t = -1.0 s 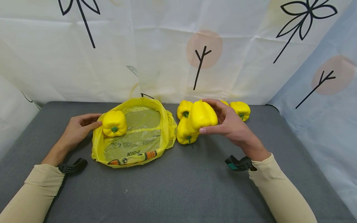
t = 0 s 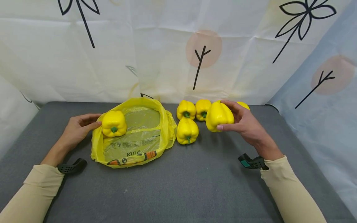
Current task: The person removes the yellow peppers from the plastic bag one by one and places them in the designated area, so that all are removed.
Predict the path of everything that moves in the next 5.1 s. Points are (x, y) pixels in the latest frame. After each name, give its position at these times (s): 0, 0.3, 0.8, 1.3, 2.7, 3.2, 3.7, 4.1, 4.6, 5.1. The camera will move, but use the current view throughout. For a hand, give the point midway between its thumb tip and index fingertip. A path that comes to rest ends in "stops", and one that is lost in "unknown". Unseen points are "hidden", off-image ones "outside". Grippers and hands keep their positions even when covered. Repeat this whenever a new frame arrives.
yellow bell pepper: (219, 116) (217, 120) (212, 125) (210, 128) (207, 130) stops
right hand: (218, 113) (216, 117) (212, 122) (210, 124) (206, 126) (206, 126) (208, 125) (212, 122) (208, 116) (192, 110)

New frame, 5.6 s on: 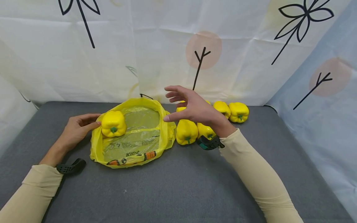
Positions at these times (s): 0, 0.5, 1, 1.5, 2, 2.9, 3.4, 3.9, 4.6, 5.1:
yellow bell pepper: (113, 124) (113, 124) (113, 124) (113, 124) (113, 124) (113, 124) (114, 121) (116, 118) (129, 116) (150, 118)
right hand: (163, 103) (134, 106) (118, 109) (114, 114) (112, 117) (111, 119) (112, 115) (114, 113) (127, 110) (148, 112)

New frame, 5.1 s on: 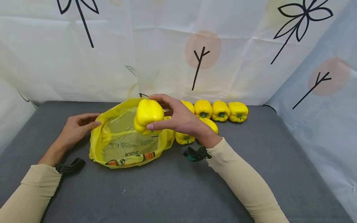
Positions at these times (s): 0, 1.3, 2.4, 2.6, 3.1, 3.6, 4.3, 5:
yellow bell pepper: (149, 117) (203, 113) (237, 114) (238, 116) (233, 125) (229, 130) stops
right hand: (147, 111) (204, 108) (237, 109) (238, 112) (233, 121) (228, 126) stops

